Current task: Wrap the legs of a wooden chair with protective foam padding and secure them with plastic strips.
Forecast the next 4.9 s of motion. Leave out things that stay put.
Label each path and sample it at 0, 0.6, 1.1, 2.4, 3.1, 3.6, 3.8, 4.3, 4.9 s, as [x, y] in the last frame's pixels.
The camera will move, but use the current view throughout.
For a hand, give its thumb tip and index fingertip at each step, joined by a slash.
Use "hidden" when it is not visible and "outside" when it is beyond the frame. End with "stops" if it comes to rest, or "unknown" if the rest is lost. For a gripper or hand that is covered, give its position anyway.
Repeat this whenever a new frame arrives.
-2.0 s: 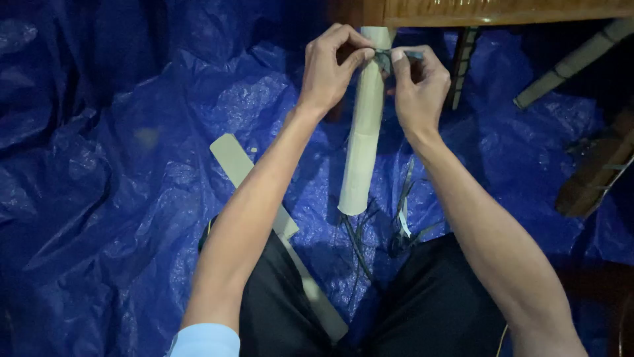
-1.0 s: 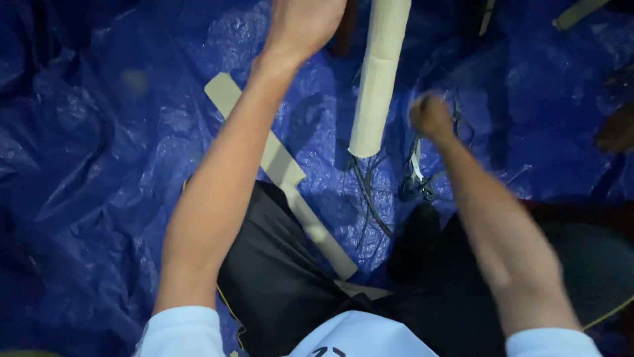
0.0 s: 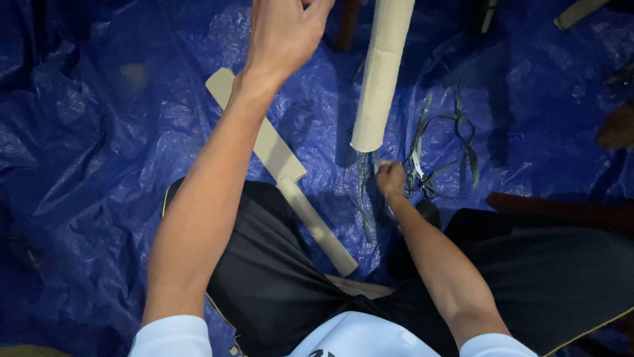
dark green plastic strip: [379, 169] [401, 152] [426, 7] [425, 4] outside outside [405, 5] outside outside
left hand: outside/[311, 7] outside [341, 12]/outside outside/[356, 1] [384, 11]/[373, 4] [401, 4]/[385, 1] [417, 11]/[405, 2] outside [393, 5]/outside
right hand: [385, 162]/[383, 165] [402, 133]/[409, 140] outside [434, 8]/outside outside outside outside [413, 3]/[408, 2] [409, 2]/outside

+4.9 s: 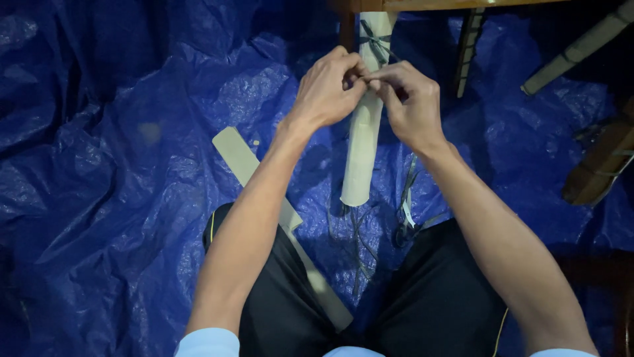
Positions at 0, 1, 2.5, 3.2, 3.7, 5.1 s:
dark green plastic strip: [367, 78] [378, 75] [380, 77] [374, 71] [369, 73] [376, 79]
left hand: [364, 83]/[360, 77] [371, 66]/[367, 69] [373, 74]/[374, 67] [365, 68]/[362, 62] [339, 59]/[340, 58] [370, 83]/[370, 76]
right hand: [376, 82]/[371, 76] [382, 83]/[388, 76] [378, 89]/[383, 80] [384, 80]/[391, 77] [394, 80]/[402, 84] [376, 87]/[377, 77]

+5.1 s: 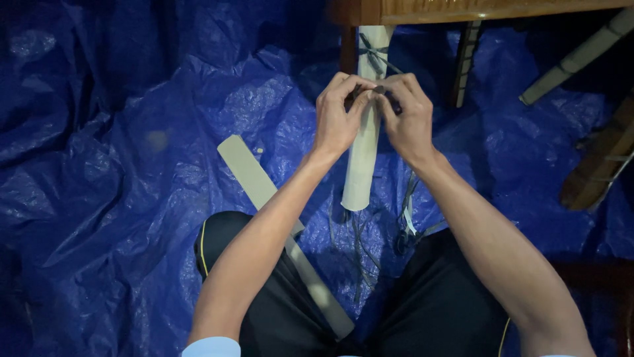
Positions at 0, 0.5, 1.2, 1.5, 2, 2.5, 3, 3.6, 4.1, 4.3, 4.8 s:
dark green plastic strip: [377, 88] [375, 87] [370, 87] [376, 85] [375, 90] [376, 88] [376, 90] [375, 87] [376, 83] [377, 73] [377, 73]
left hand: [372, 91]/[372, 85] [354, 92]/[353, 92] [384, 89]/[370, 88] [360, 81]/[366, 74] [370, 95]/[372, 83] [370, 84]/[370, 77] [372, 87]/[371, 78] [362, 77]/[355, 72] [350, 74]/[352, 54] [337, 75]/[340, 52] [341, 73]/[327, 83]
right hand: [378, 96]/[379, 85] [386, 88]/[379, 85] [375, 98]/[373, 86] [376, 91]/[379, 90] [381, 93]/[381, 84] [385, 88]/[388, 88] [384, 91]/[384, 89] [393, 100]/[393, 101] [401, 110]/[407, 108] [403, 139]/[408, 133] [367, 221]/[373, 220]

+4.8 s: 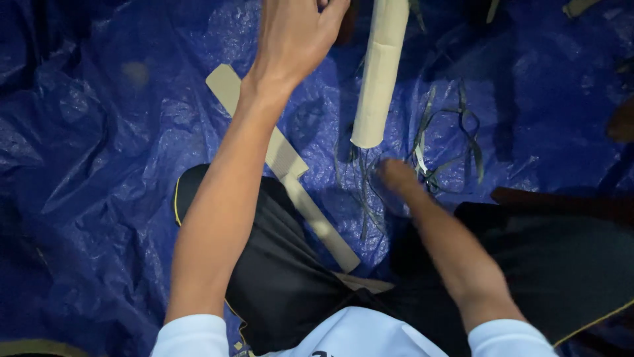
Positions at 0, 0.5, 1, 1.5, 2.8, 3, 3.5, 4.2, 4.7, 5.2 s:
dark green plastic strip: [371, 206] [367, 193] [405, 123] [419, 49] [420, 37] [438, 43] [429, 29] [427, 29] [421, 37] [422, 22]
left hand: outside/[328, 5] outside outside [365, 40]/outside [371, 35]/[357, 36] [374, 34]/[352, 38] [409, 50]/[390, 53] [378, 13]/[386, 7] [391, 25]/[380, 27] [391, 12]/[396, 20]
right hand: [377, 171]/[383, 170] [366, 187]/[371, 187] [401, 118]/[400, 118] [403, 40]/[397, 43] [415, 36]/[408, 32] [430, 47]/[405, 29] [409, 35]/[405, 19] [404, 37]/[400, 46] [415, 45]/[406, 28] [413, 38]/[416, 29]

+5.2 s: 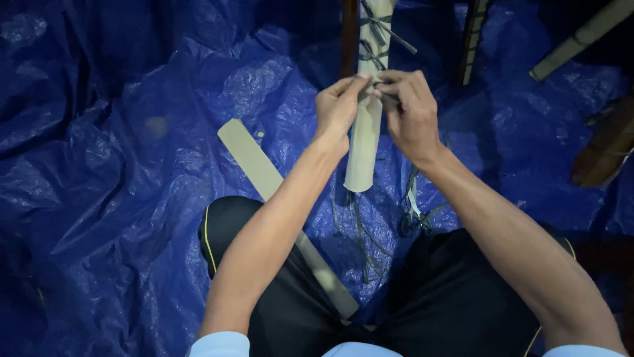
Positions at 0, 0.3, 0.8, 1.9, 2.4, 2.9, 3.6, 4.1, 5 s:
dark green plastic strip: [373, 84] [368, 85] [367, 85] [381, 95] [380, 79] [377, 83] [366, 86] [364, 87] [375, 90]
left hand: [366, 75]/[370, 81] [335, 73]/[346, 77] [320, 65]/[331, 69] [385, 99]/[380, 94] [365, 85]/[369, 75] [371, 93]/[367, 86] [365, 94]/[331, 79] [367, 103]/[362, 98] [354, 97]/[349, 99]
right hand: [382, 94]/[383, 88] [406, 84]/[410, 87] [406, 86]/[412, 95] [386, 90]/[379, 80] [379, 83]/[380, 82] [380, 81]/[382, 82] [376, 92]/[379, 89] [368, 86]/[377, 91] [396, 73]/[407, 83]

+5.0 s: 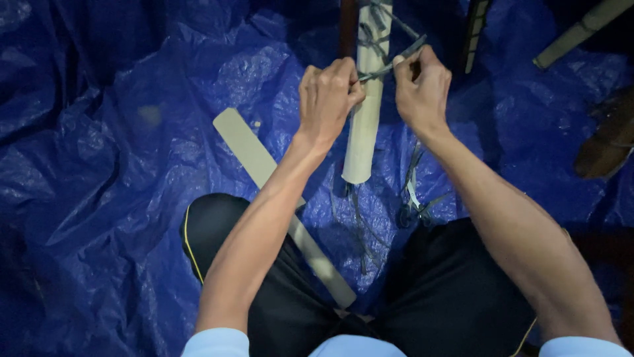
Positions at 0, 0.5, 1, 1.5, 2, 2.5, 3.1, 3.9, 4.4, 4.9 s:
dark green plastic strip: [360, 230] [360, 230] [360, 230] [388, 123] [380, 110] [388, 98] [369, 101] stops
left hand: [355, 81]/[350, 82] [359, 68]/[352, 46] [361, 58]/[352, 46] [325, 84]/[338, 68] [343, 103]/[338, 100] [344, 102]/[332, 109] [377, 120]/[371, 118] [362, 105]/[358, 104] [365, 100]/[370, 110] [327, 89]/[339, 94]
right hand: [399, 55]/[410, 67] [405, 126]/[408, 127] [370, 221]/[373, 217] [393, 123]/[392, 123] [389, 108]/[391, 108] [404, 113]/[391, 99] [376, 103]/[372, 95] [376, 112]/[373, 100] [380, 116]/[378, 109] [403, 106]/[409, 113]

